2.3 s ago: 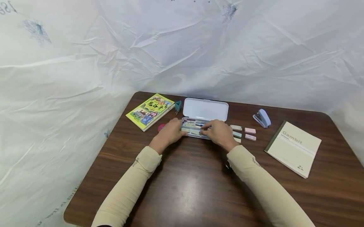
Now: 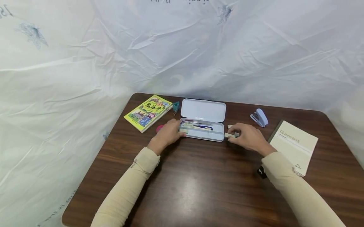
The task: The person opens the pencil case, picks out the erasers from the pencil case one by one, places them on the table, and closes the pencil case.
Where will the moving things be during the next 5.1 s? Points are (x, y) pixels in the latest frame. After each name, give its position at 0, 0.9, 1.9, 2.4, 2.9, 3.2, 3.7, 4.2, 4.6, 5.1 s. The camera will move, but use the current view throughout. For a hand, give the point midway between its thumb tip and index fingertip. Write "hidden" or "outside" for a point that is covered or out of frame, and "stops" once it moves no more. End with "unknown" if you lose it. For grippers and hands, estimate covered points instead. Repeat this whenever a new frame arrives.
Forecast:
pale green eraser: (230, 136) (248, 143) stops
cream eraser: (184, 131) (184, 131) (184, 131) (184, 131) (184, 131) (183, 130) (183, 130) (195, 128) (209, 131) (229, 140)
right hand: (231, 137) (250, 144) (233, 134) (198, 128) (186, 131) (185, 132) (186, 132) (198, 129) (214, 133) (233, 142)

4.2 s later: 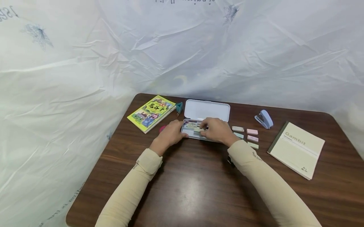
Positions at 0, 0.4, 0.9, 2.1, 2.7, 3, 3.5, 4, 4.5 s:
cream eraser: (198, 129) (213, 132) (233, 141) (236, 148) stops
right hand: (202, 131) (218, 134) (238, 144) (240, 149) (238, 143) (226, 136) (204, 127) (196, 126) (195, 126)

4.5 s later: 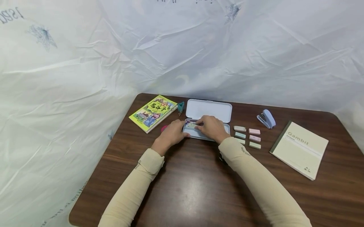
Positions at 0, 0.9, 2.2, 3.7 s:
pale yellow-green eraser: (193, 126) (206, 126) (256, 153) (256, 152)
left hand: (190, 130) (190, 130) (189, 128) (188, 119)
right hand: (196, 126) (210, 126) (262, 154) (244, 124)

